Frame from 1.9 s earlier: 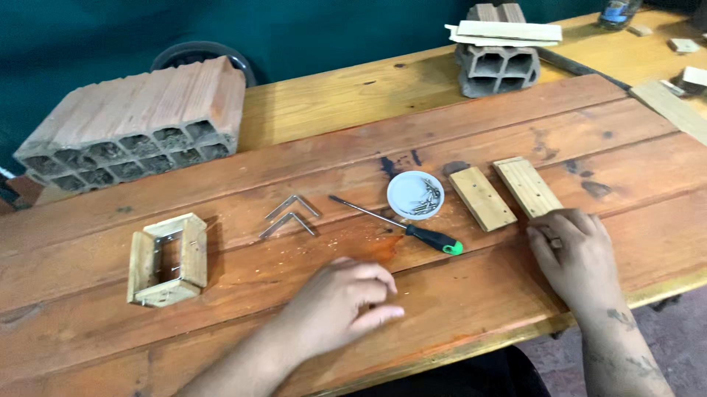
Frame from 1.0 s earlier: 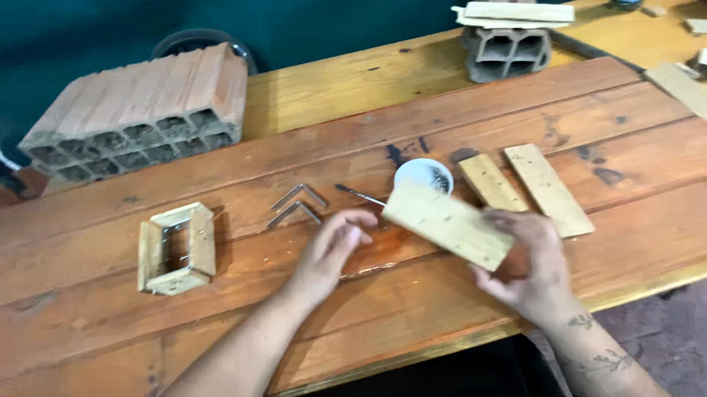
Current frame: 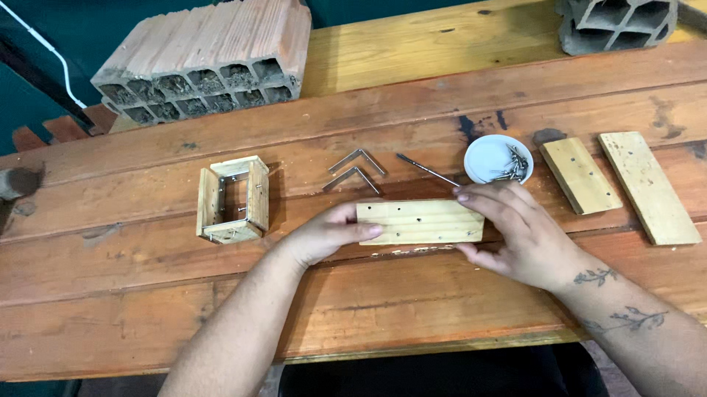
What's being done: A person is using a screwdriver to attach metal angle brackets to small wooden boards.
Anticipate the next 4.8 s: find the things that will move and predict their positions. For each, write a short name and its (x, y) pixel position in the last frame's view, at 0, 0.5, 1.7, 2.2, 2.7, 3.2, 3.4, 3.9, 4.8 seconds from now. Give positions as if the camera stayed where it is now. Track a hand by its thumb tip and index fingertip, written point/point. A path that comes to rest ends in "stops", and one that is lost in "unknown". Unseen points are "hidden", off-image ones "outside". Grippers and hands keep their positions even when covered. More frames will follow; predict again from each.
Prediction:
long wooden board with drilled holes: (420, 222) (416, 218) (351, 157) (354, 153) (382, 158) (391, 154) (398, 157) (398, 163) (389, 138)
metal angle bracket: (355, 171) (355, 171) (370, 186) (408, 204) (381, 190) (388, 183) (391, 187) (383, 197) (388, 205)
left hand: (377, 228)/(390, 212) (387, 215)/(401, 203) (317, 165)/(321, 156) (317, 163)/(324, 152) (353, 173)/(357, 156) (380, 206)/(370, 157) (374, 202)/(370, 167) (372, 195)/(372, 172) (379, 196)/(367, 171)
right hand: (457, 244)/(456, 199) (456, 231)/(462, 184) (371, 196)/(381, 180) (412, 184)/(419, 184) (404, 196)/(417, 197) (406, 188)/(418, 198) (394, 193)/(393, 178) (394, 194)/(388, 186) (384, 217)/(393, 215)

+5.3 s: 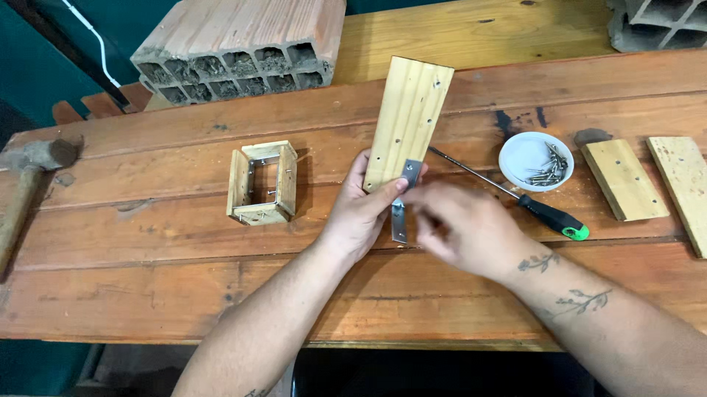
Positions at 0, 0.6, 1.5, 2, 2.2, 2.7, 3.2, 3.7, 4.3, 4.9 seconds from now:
long wooden board with drilled holes: (408, 126) (435, 140) (408, 127) (412, 144) (410, 160) (394, 151) (396, 143) (435, 158) (415, 192) (412, 198)
metal angle bracket: (400, 200) (412, 213) (398, 200) (471, 138) (473, 148) (452, 169) (453, 160) (482, 146) (456, 172) (453, 169)
left hand: (410, 183)/(396, 151) (422, 193)/(414, 167) (405, 180)/(396, 153) (385, 178)/(377, 151) (370, 160)/(365, 142) (339, 148)/(349, 135) (340, 153)/(349, 132) (404, 210)/(407, 159) (436, 211)/(428, 174) (438, 212)/(437, 195)
right hand: (413, 211)/(402, 200) (424, 188)/(421, 169) (403, 230)/(381, 205) (474, 162)/(470, 149) (476, 171)/(481, 158) (442, 183)/(460, 174) (454, 157)/(473, 128) (485, 134)/(485, 104) (452, 165)/(438, 162) (451, 162)/(432, 155)

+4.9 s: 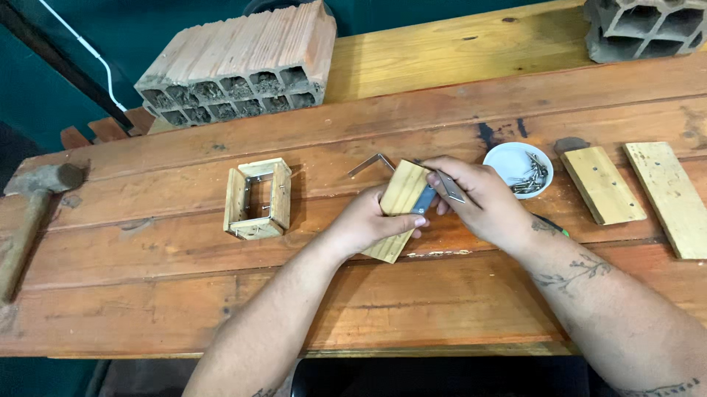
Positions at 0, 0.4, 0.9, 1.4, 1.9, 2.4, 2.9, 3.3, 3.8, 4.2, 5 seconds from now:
long wooden board with drilled holes: (398, 210) (394, 214) (388, 218) (389, 219) (375, 209) (373, 208) (376, 207) (379, 207) (390, 212) (392, 202) (396, 206)
metal angle bracket: (435, 181) (433, 183) (427, 184) (425, 185) (403, 163) (393, 158) (395, 161) (405, 163) (421, 177) (428, 182) (425, 197)
small metal screw: hidden hidden hidden hidden hidden hidden hidden (438, 190) (421, 191) (418, 195) hidden
left hand: (424, 222)/(422, 206) (420, 221)/(420, 205) (415, 228)/(414, 213) (414, 229)/(411, 214) (395, 200)/(398, 198) (391, 197)/(397, 194) (394, 198)/(400, 194) (405, 198)/(401, 193) (425, 214)/(416, 209) (419, 210)/(404, 205) (407, 210)/(408, 180)
right hand: (431, 175)/(414, 169) (428, 181)/(411, 177) (433, 188)/(416, 173) (432, 187)/(414, 173) (510, 167)/(503, 162) (528, 174)/(531, 177) (517, 177)/(520, 173) (436, 204)/(441, 180) (425, 203)/(432, 200) (418, 202)/(424, 196) (432, 201)/(432, 197)

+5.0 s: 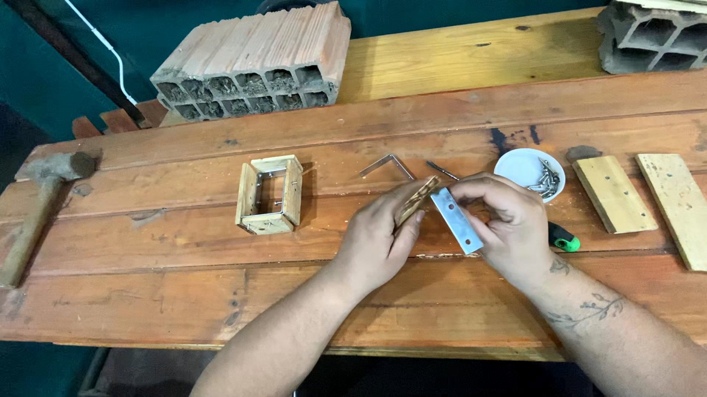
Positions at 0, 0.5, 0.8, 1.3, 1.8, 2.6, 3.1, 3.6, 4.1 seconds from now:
long wooden board with drilled holes: (413, 205) (413, 203) (417, 201) (422, 210) (412, 201) (392, 216) (364, 194) (339, 161) (354, 168)
metal angle bracket: (442, 197) (442, 193) (446, 194) (450, 195) (440, 174) (397, 158) (367, 146) (361, 136) (378, 146)
screwdriver with black and green handle: (551, 233) (551, 233) (551, 233) (551, 233) (551, 233) (551, 233) (508, 203) (484, 214) (481, 209)
small metal screw: hidden hidden hidden hidden (436, 190) (399, 169) (367, 154) (360, 150) (376, 159)
left hand: (423, 209)/(426, 179) (426, 210)/(426, 176) (421, 203)/(429, 177) (422, 221)/(434, 179) (426, 207)/(428, 183) (408, 192)/(415, 176) (381, 171)/(385, 155) (358, 162)/(355, 170) (369, 170)/(369, 169)
right hand: (449, 202)/(449, 198) (441, 198)/(439, 201) (445, 197)/(434, 209) (436, 201)/(441, 222) (434, 200)/(441, 191) (445, 215)/(450, 185) (529, 234)/(536, 203) (519, 235)/(519, 212) (521, 233)/(520, 209)

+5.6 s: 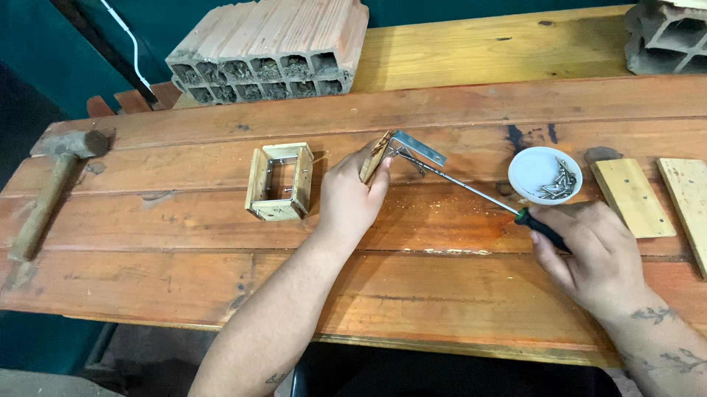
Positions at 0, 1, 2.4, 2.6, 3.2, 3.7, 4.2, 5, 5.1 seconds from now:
screwdriver with black and green handle: (504, 206) (499, 211) (496, 208) (497, 204) (497, 206) (501, 205) (491, 216) (496, 210) (496, 209)
left hand: (384, 162)/(384, 143) (387, 166)/(386, 150) (389, 166)/(386, 162) (388, 166)/(381, 167) (387, 167)/(384, 150) (389, 167)/(386, 163) (391, 168)/(390, 154) (388, 168)/(386, 158) (389, 169)/(384, 158)
right hand: (535, 236)/(536, 210) (530, 234)/(534, 212) (516, 241)/(525, 221) (522, 229)/(519, 211) (520, 235)/(525, 219) (523, 233)/(532, 214) (522, 226)/(517, 262) (516, 240)/(528, 226) (516, 237)/(525, 227)

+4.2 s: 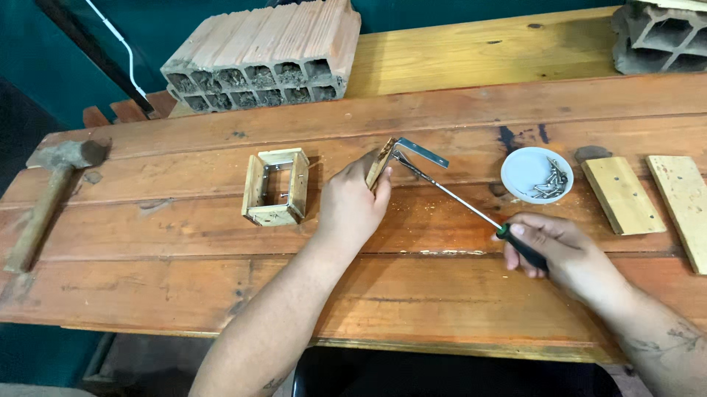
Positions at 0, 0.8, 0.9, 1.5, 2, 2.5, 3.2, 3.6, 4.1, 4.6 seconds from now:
right hand: (513, 226)/(510, 261) (508, 240)/(520, 225) (509, 237)/(517, 227) (510, 235)/(514, 224) (510, 238)/(518, 222) (515, 242)/(529, 220) (520, 232)/(520, 217) (514, 257)/(515, 227) (492, 262)/(507, 233) (515, 235)/(508, 252)

